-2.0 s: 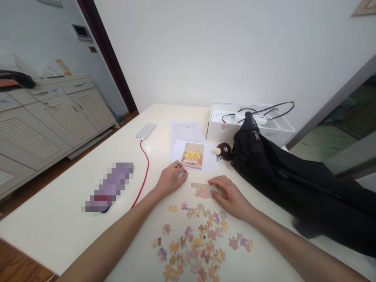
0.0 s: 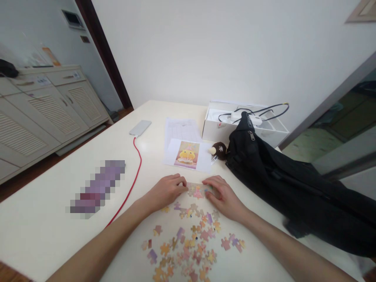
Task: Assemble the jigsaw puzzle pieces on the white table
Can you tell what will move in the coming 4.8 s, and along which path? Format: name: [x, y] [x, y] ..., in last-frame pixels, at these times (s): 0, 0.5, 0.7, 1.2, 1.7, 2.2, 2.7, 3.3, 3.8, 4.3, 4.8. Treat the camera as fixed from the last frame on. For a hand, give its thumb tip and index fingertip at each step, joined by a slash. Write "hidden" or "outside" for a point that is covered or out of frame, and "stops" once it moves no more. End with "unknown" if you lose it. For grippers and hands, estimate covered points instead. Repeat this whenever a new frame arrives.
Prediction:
pink puzzle piece: [194, 207] [194, 207] [194, 207] [194, 207] [194, 207] [194, 207] [194, 207] [194, 207] [198, 194] stops
left hand: [184, 188]/[187, 192] [185, 188]/[189, 193] [184, 183]/[189, 183] [184, 187]/[188, 184] [178, 182]/[180, 181] [171, 207]/[171, 207] [177, 201]/[179, 198] [196, 208]/[197, 209] [198, 200]/[203, 193] [200, 205]/[201, 192] [199, 201]/[202, 189]
right hand: [207, 191]/[202, 184] [207, 191]/[201, 185] [208, 190]/[202, 183] [214, 180]/[211, 177] [222, 175]/[220, 174] [221, 174]/[220, 174] [219, 176]/[217, 175] [217, 178]/[215, 178] [202, 210]/[196, 202] [202, 211]/[195, 199] [203, 209]/[200, 197]

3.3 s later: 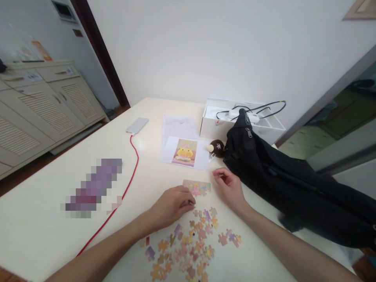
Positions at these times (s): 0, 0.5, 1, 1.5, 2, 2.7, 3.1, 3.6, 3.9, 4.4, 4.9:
pink puzzle piece: [192, 204] [196, 191] [195, 192] [195, 192] hidden hidden hidden hidden hidden hidden hidden
pale gray-green puzzle piece: [213, 211] [213, 211] [213, 211] [213, 211] [213, 211] [214, 211] [215, 211] [213, 203] [212, 202] [210, 201] [212, 203]
left hand: [193, 205]/[195, 206] [196, 197]/[201, 190] [198, 202]/[199, 189] [197, 198]/[200, 186] [193, 206]/[194, 206] [167, 168]/[167, 173] [168, 166]/[169, 170] [169, 168]/[169, 171] [174, 173]/[174, 177] stops
right hand: [215, 175]/[213, 175] [200, 207]/[194, 199] [200, 207]/[193, 196] [201, 206]/[198, 194] [214, 177]/[212, 177] [215, 214]/[209, 211] [215, 212]/[213, 209] [216, 205]/[215, 205] [213, 204]/[212, 202] [211, 202]/[212, 201] [214, 203]/[213, 206]

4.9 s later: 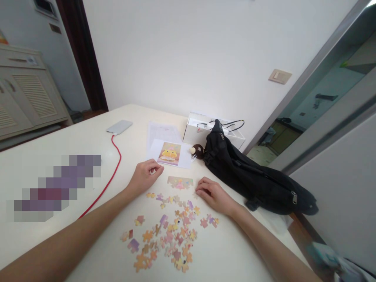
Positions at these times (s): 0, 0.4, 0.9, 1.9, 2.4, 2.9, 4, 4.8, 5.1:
pale gray-green puzzle piece: [195, 193] [195, 194] [193, 187] stops
left hand: [162, 167]/[162, 172] [163, 167]/[162, 172] [164, 167]/[162, 172] [164, 169]/[163, 174] [174, 191]/[177, 186] [169, 188]/[172, 186] [166, 187]/[165, 187] [168, 184]/[169, 184] [170, 185]/[171, 188]
right hand: [197, 192]/[196, 195] [196, 195]/[194, 196] [193, 188]/[191, 188] stops

